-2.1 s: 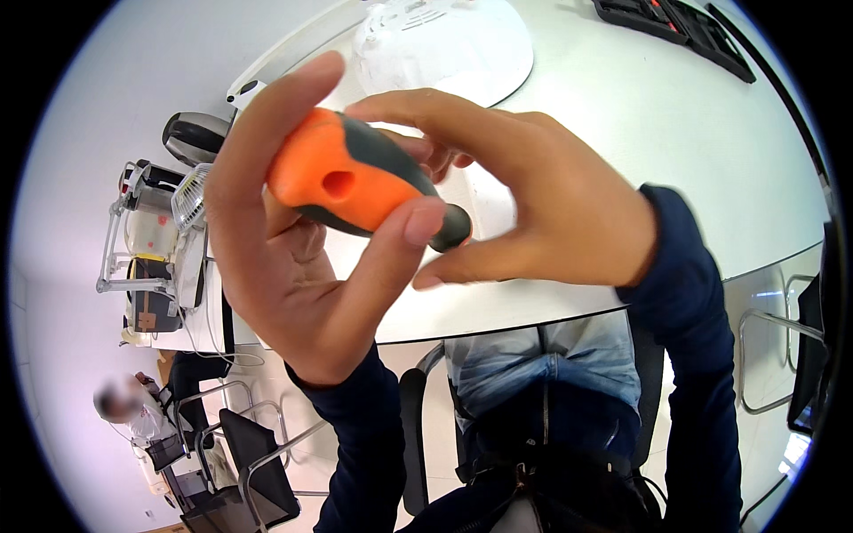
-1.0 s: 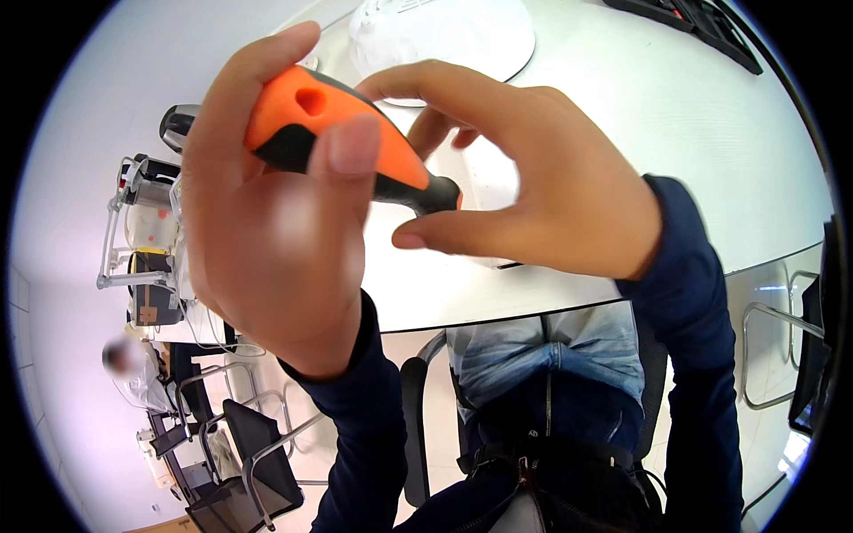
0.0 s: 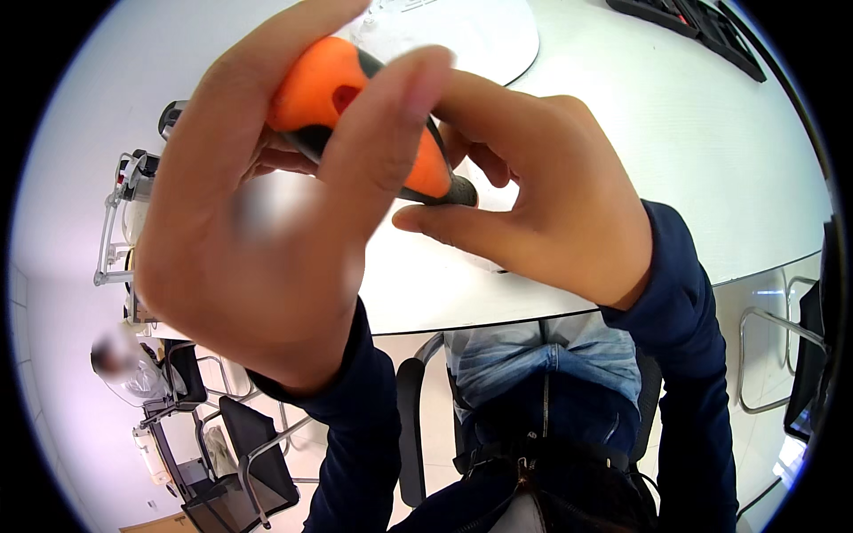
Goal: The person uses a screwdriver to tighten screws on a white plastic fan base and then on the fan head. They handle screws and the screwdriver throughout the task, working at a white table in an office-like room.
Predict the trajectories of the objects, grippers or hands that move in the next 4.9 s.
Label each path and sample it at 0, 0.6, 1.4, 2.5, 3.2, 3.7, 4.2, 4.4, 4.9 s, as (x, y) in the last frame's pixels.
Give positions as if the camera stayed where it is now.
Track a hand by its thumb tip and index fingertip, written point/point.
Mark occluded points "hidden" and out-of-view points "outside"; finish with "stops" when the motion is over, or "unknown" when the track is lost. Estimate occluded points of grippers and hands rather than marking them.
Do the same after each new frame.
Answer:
orange and black screwdriver: (363, 120) (373, 171) (350, 196) (397, 175) (346, 147) (332, 162) (409, 130) (346, 125) (352, 121)
left hand: (319, 93)/(298, 20) (265, 106)/(312, 72) (249, 162)/(315, 102) (296, 110)/(372, 51) (366, 125)/(411, 22) (350, 128)/(382, 47) (423, 83)/(376, 25) (369, 96)/(357, 52) (368, 103)/(309, 34)
right hand: (427, 218)/(399, 106) (431, 228)/(418, 171) (422, 247)/(400, 179) (435, 242)/(414, 160) (451, 239)/(412, 153) (443, 233)/(412, 147) (465, 229)/(446, 118) (466, 233)/(440, 138) (447, 220)/(452, 158)

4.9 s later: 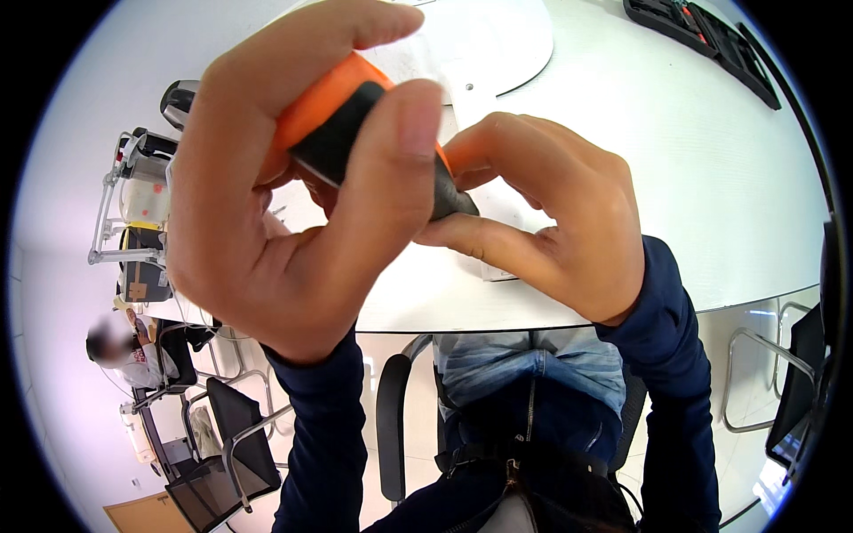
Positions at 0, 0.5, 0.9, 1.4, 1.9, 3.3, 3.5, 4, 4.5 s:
orange and black screwdriver: (349, 127) (380, 113) (391, 146) (391, 160) (400, 136) (364, 218) (286, 206) (361, 173) (370, 166)
left hand: (363, 118)/(306, 31) (340, 98)/(336, 17) (360, 122)/(349, 39) (340, 93)/(329, 44) (317, 52)/(319, 33) (309, 377)/(364, 177) (250, 245)/(287, 131) (343, 274)/(280, 42) (311, 168)/(351, 16)
right hand: (443, 232)/(453, 168) (452, 239)/(435, 162) (462, 238)/(438, 173) (455, 235)/(444, 175) (435, 217)/(438, 163) (442, 273)/(422, 204) (438, 270)/(422, 204) (457, 264)/(441, 194) (445, 254)/(434, 190)

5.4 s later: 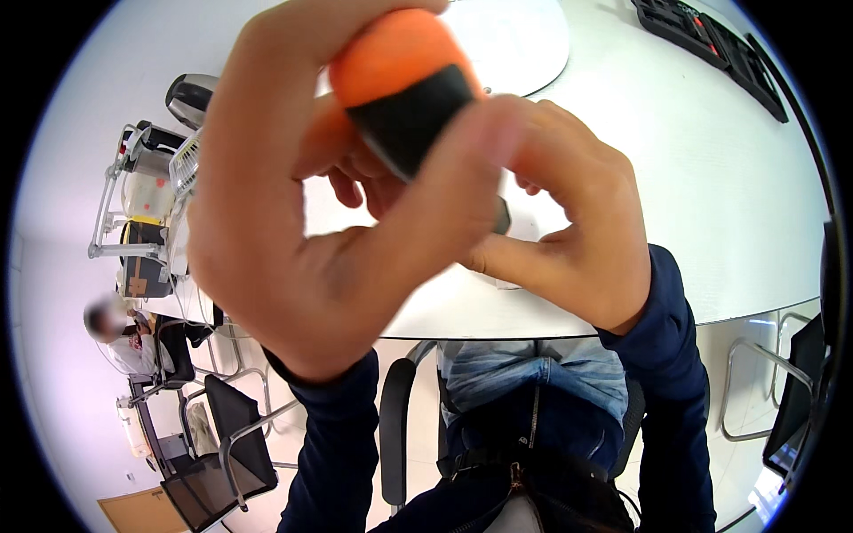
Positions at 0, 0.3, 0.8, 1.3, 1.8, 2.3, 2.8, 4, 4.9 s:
orange and black screwdriver: (420, 113) (399, 143) (409, 198) (378, 154) (421, 148) (312, 84) (363, 111) (322, 148) (380, 115)
left hand: (440, 131)/(346, 8) (311, 139)/outside (263, 165)/(319, 36) (326, 112)/(346, 32) (289, 146)/(321, 3) (388, 116)/outside (374, 106)/(341, 10) (273, 122)/(334, 66) (291, 155)/(221, 84)
right hand: (463, 230)/(475, 160) (464, 244)/(459, 168) (456, 254)/(442, 185) (470, 250)/(462, 149) (454, 235)/(458, 162) (476, 214)/(461, 130) (467, 237)/(454, 155) (443, 274)/(399, 176) (462, 257)/(445, 151)

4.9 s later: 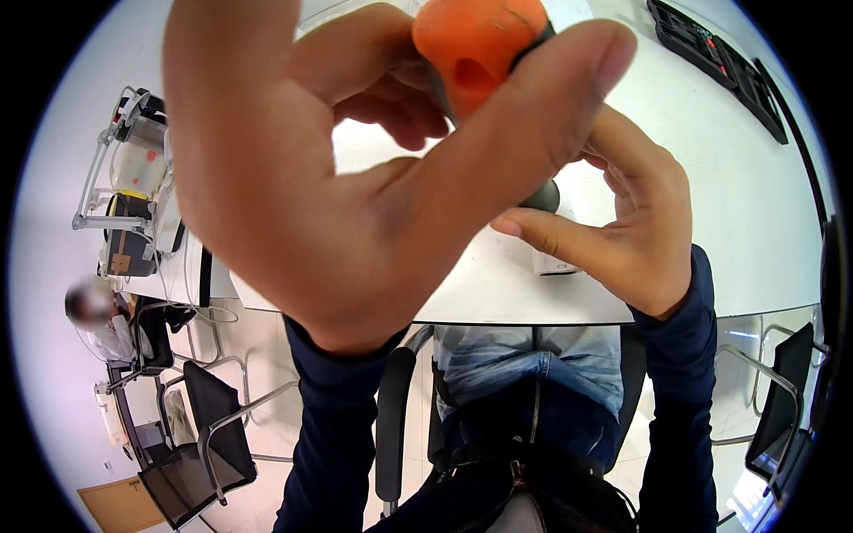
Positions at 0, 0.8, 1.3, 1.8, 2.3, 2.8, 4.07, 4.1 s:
orange and black screwdriver: (480, 67) (539, 87) (515, 53) (466, 63) (522, 97) (710, 137) (703, 175) (701, 175)
left hand: (423, 65)/outside (469, 106)/outside (522, 77)/outside (520, 44)/outside (553, 217)/(392, 25) (668, 375)/(687, 189) (702, 437)/(732, 323) (702, 436)/(731, 322)
right hand: (512, 231)/(510, 122) (529, 228)/(540, 133) (544, 230)/(540, 139) (536, 225)/(542, 147) (528, 219)/(539, 142) (820, 266)/(637, 49) (783, 318)/(661, 82) (783, 310)/(658, 78)

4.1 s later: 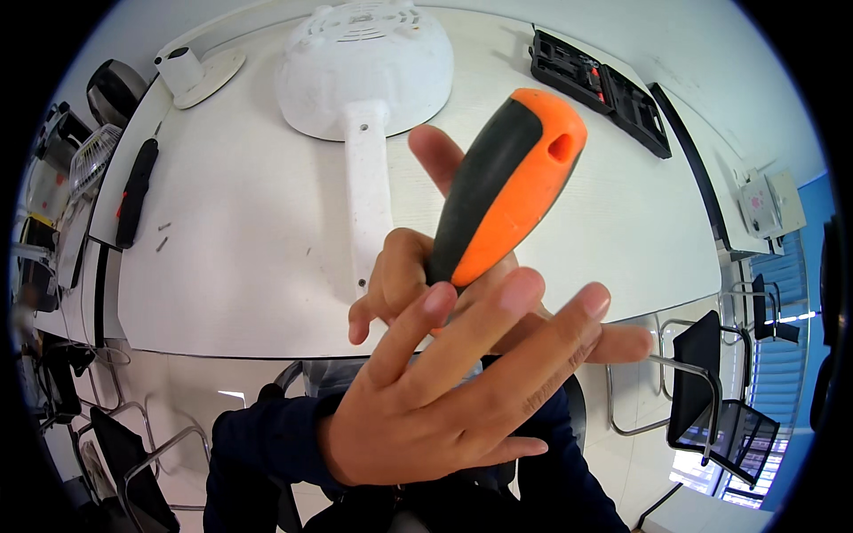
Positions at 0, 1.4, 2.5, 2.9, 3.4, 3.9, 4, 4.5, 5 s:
orange and black screwdriver: (496, 207) (532, 198) (541, 218) (457, 189) (397, 158) (378, 147) (355, 137) (277, 141) (270, 158)
left hand: (551, 448)/(559, 340) (504, 397)/(536, 333) (454, 421)/(456, 413) (446, 403)/(447, 392) (280, 216)/(246, 109) (435, 192)/(432, 89) (431, 175)/(433, 79) (350, 198)/(355, 112) (284, 219)/(287, 144)
right hand: (633, 319)/(437, 122) (612, 225)/(537, 126) (600, 175)/(531, 215) (464, 160)/(407, 180) (329, 209)/(318, 178) (371, 289)/(345, 236) (363, 281)/(345, 224) (341, 268)/(333, 223) (342, 269)/(349, 218)

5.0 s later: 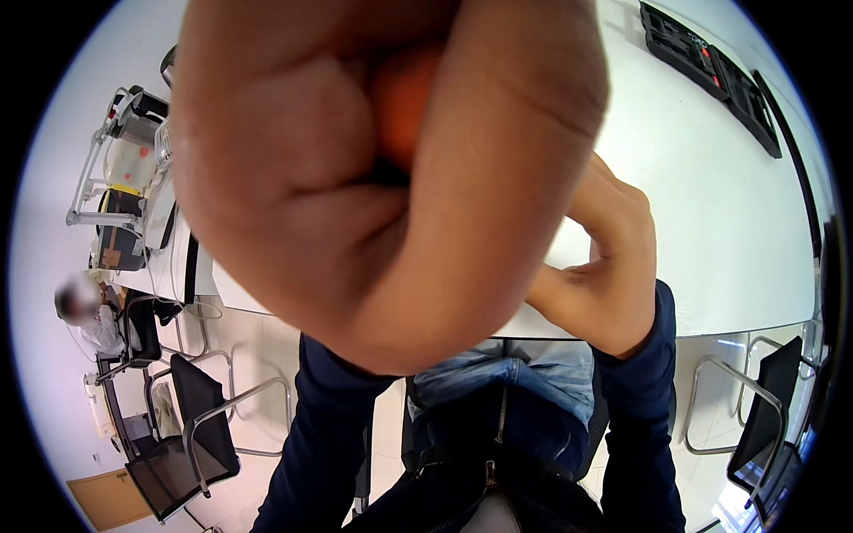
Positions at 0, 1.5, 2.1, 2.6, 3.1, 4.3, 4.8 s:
orange and black screwdriver: (407, 113) (464, 185) (485, 176) (459, 142) hidden (481, 65) (489, 82)
left hand: (433, 185)/(431, 98) (519, 78)/(536, 59) (452, 95)/(539, 91) (371, 13)/(521, 1) (262, 168)/(359, 211) (400, 69)/outside (514, 100)/outside
right hand: (485, 246)/(499, 190) (481, 245)/(505, 176) (486, 241)/(498, 162) (462, 246)/(487, 162) (467, 261)/(473, 143) (483, 232)/(517, 132) (477, 233)/(525, 163)

